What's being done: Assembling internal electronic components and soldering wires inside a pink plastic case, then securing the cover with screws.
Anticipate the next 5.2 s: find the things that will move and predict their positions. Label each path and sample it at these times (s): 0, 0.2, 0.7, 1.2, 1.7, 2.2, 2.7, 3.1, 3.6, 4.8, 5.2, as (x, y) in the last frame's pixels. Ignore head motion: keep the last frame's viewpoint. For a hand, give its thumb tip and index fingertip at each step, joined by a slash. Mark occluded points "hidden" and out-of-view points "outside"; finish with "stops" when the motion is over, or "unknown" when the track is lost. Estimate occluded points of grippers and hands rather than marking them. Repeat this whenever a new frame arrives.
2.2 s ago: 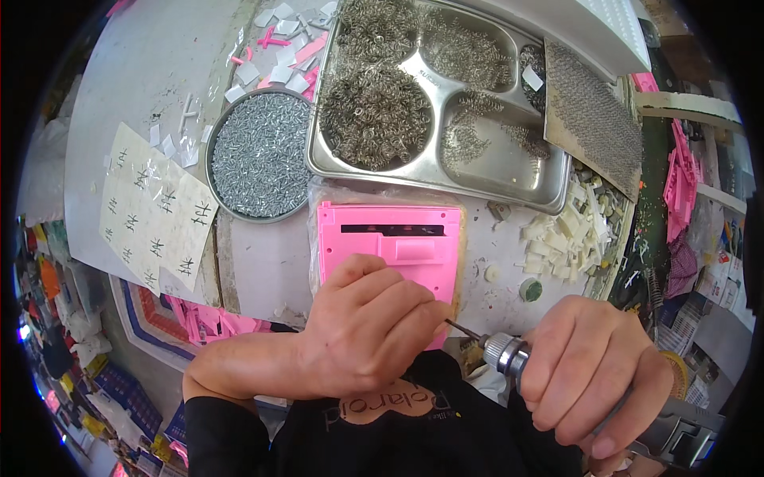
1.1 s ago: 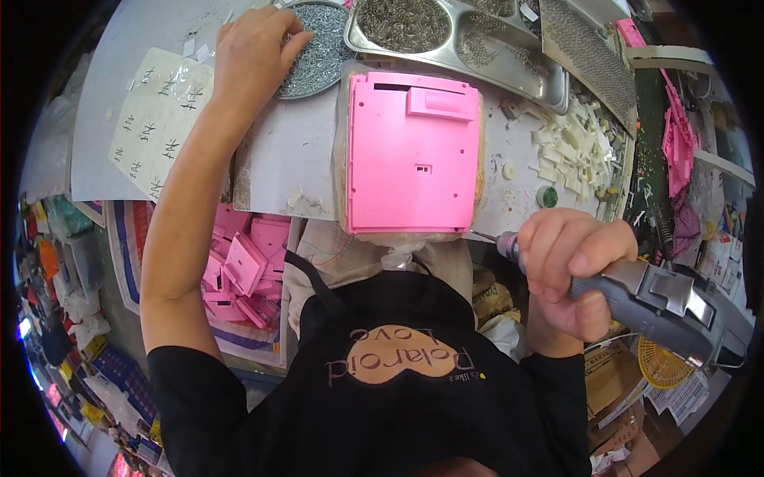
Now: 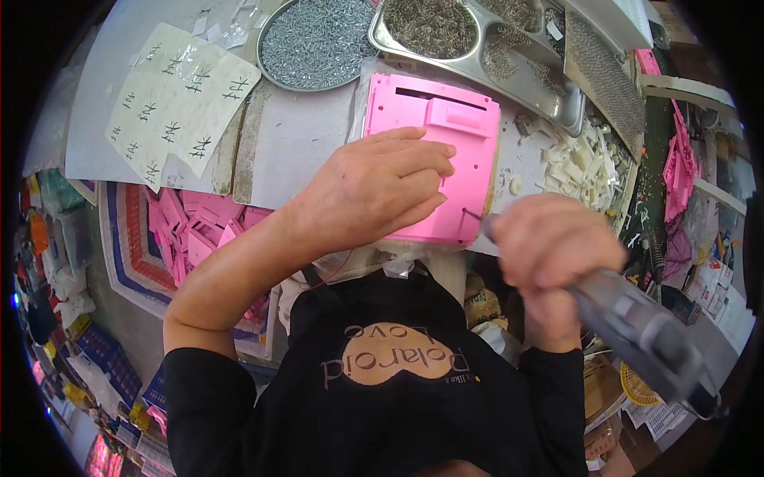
grey electric screwdriver: (611, 308) (578, 309) (635, 176) (623, 95) (638, 169) (568, 41) (536, 30) (541, 65) (600, 161) (495, 297) (454, 350)
left hand: (432, 202)/(423, 193) (433, 205)/(428, 193) (429, 212)/(423, 199) (430, 213)/(426, 202) (410, 183)/(416, 173) (318, 60)/(311, 50) (324, 56)/(323, 56) (342, 116)/(337, 110) (366, 164)/(364, 151) (355, 217)/(354, 209) (357, 233)/(367, 215)
right hand: (518, 307)/(544, 284) (494, 294)/(519, 276) (579, 207)/(580, 192) (573, 78)/(559, 70) (663, 317)/(624, 197) outside outside/(406, 13) (389, 44)/(392, 47) (627, 288)/(486, 105) (363, 308)/(358, 244) (398, 394)/(388, 305)

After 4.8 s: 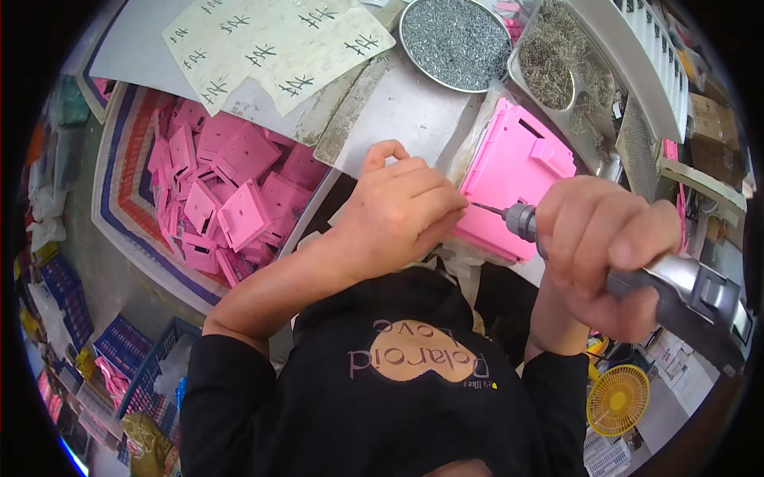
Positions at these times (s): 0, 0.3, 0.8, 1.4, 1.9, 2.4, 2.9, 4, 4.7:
grey electric screwdriver: (645, 280) (631, 308) (580, 356) (670, 276) (659, 318) (691, 295) (703, 241) (711, 199) (711, 199)
closed pink plastic case: (513, 181) (513, 181) (513, 181) (513, 181) (515, 185) (198, 212) hidden hidden hidden
open pink case with circuit board: hidden hidden hidden hidden hidden hidden hidden (479, 132) (499, 172)
left hand: (445, 210)/(458, 203) (443, 226)/(469, 212) (442, 223)/(486, 211) (499, 215)/(531, 203) (529, 156)/(553, 133) (180, 226)/(171, 233) unknown
right hand: (593, 278)/(590, 236) (602, 337)/(589, 281) (480, 311)/(494, 289) (647, 233)/(642, 217) (629, 296)/(633, 280) (689, 277)/(687, 258) (689, 224)/(695, 211) (557, 156)/(521, 126) (537, 186)/(550, 182)

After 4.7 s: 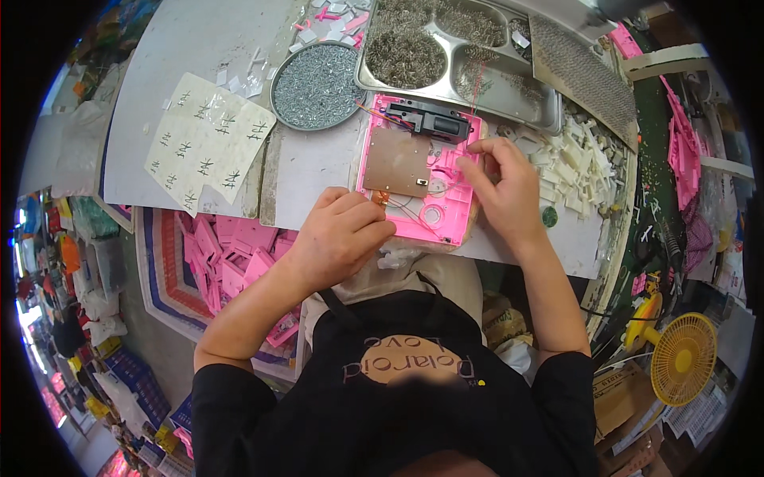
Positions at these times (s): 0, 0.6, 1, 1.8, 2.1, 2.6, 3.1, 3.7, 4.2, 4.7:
open pink case with circuit board: (420, 171) (465, 175) stops
left hand: (384, 239)/(392, 230) (432, 250)/(444, 239) (468, 265)/(485, 235) (400, 285)/(400, 278) (411, 248)/(413, 236) (412, 252)/(412, 241) (411, 246)/(408, 236) (407, 243)/(407, 231) (423, 204)/(424, 191) (496, 75)/(491, 70)
right hand: (459, 166)/(477, 154) (516, 158)/(528, 155) (511, 268)/(509, 260) (425, 246)/(431, 224) (487, 194)/(493, 174) outside (514, 44)/(512, 36) (479, 232)/(485, 223) (554, 187)/(556, 177) (558, 183)/(558, 167)

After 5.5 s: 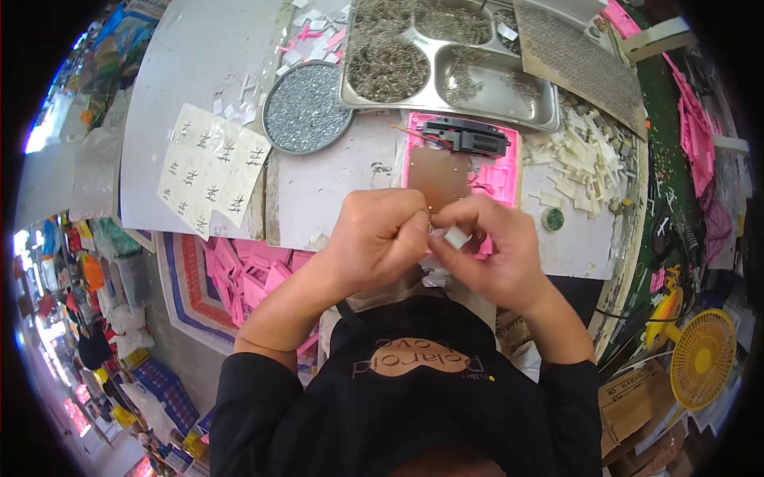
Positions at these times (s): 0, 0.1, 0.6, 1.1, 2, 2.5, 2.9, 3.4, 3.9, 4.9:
white plastic button piece: (455, 237) (446, 247) (480, 254) (539, 281) (490, 207) (484, 201) (489, 208) stops
small metal spring: (430, 227) (434, 232) (456, 259) (516, 287) (466, 203) hidden hidden hidden hidden hidden
small motor with yellow end: hidden hidden hidden hidden hidden hidden (624, 203) (621, 204) (571, 227) (560, 215)
left hand: (412, 217)/(417, 220) (414, 214)/(427, 214) (448, 264)/(456, 267) (487, 208)/(490, 195) (463, 191)/(464, 177) (459, 219)/(479, 208) (456, 213)/(479, 208) (519, 216)/(529, 207) (582, 241)/(551, 221) (553, 165)/(564, 156)
right hand: (434, 240)/(438, 218) (424, 251)/(429, 230) (460, 262)/(473, 239) (529, 303)/(527, 265) (510, 220)/(506, 201) (499, 220)/(498, 197) (630, 211)/(633, 202) (626, 219)/(630, 203) (574, 244)/(581, 220) (564, 232)/(565, 204)

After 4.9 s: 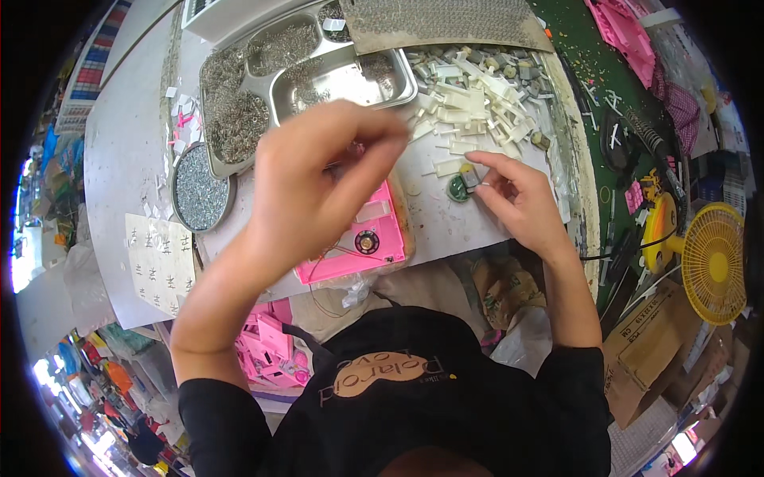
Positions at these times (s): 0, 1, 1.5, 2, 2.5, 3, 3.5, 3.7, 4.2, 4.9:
open pink case with circuit board: (346, 212) (346, 212) (346, 212) (346, 212) (346, 212) (338, 204) (327, 209) stops
small motor with yellow end: (470, 178) (390, 250) (391, 262) (383, 258) (388, 183) (371, 176) hidden hidden hidden (360, 178)
left hand: (385, 147)/(395, 129) (385, 280)/(366, 258) (375, 273)/(365, 263) (347, 258)/(341, 240) (310, 216)/(301, 212) (320, 224)/(313, 219) (316, 221)/(307, 215) (283, 219)/(268, 200) (340, 178)/(341, 168) (346, 187)/(341, 181)
right hand: (483, 194)/(470, 163) (399, 276)/(375, 234) (401, 275)/(388, 246) (408, 270)/(386, 256) (401, 196)/(390, 173) (385, 184)/(378, 166) (335, 192)/(318, 187) (350, 184)/(334, 178) (356, 180)/(363, 167) (636, 179)/(632, 171)

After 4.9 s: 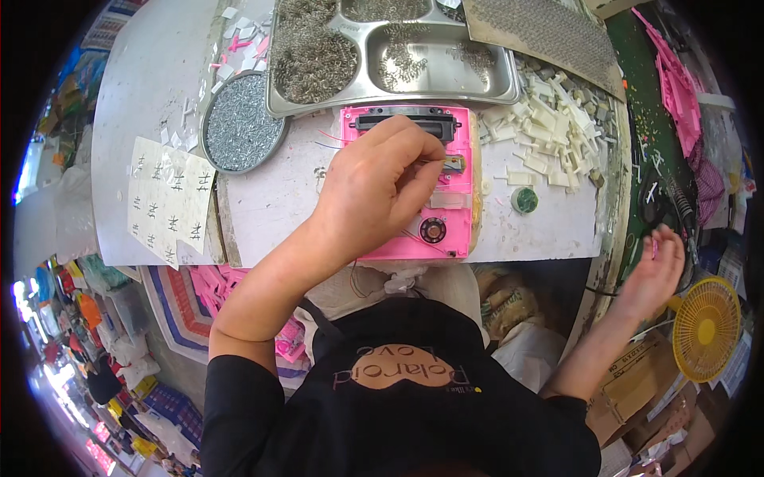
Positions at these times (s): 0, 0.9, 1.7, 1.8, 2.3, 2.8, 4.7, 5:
black-handled soldering iron: hidden (664, 251) (476, 136) (480, 137) (481, 137) (545, 233) (527, 227) (524, 224)
left hand: (433, 168)/(430, 160) (428, 179)/(427, 172) (403, 181)/(402, 173) (406, 182)/(403, 172) (411, 181)/(409, 169) (438, 180)/(440, 170) (440, 171)/(440, 162) (440, 171)/(440, 162)
right hand: (662, 237)/(660, 229) (670, 288)/(673, 265) (461, 171)/(455, 125) (461, 171)/(457, 129) (461, 174)/(461, 130) (540, 245)/(554, 224) (513, 232)/(529, 214) (510, 230)/(525, 211)

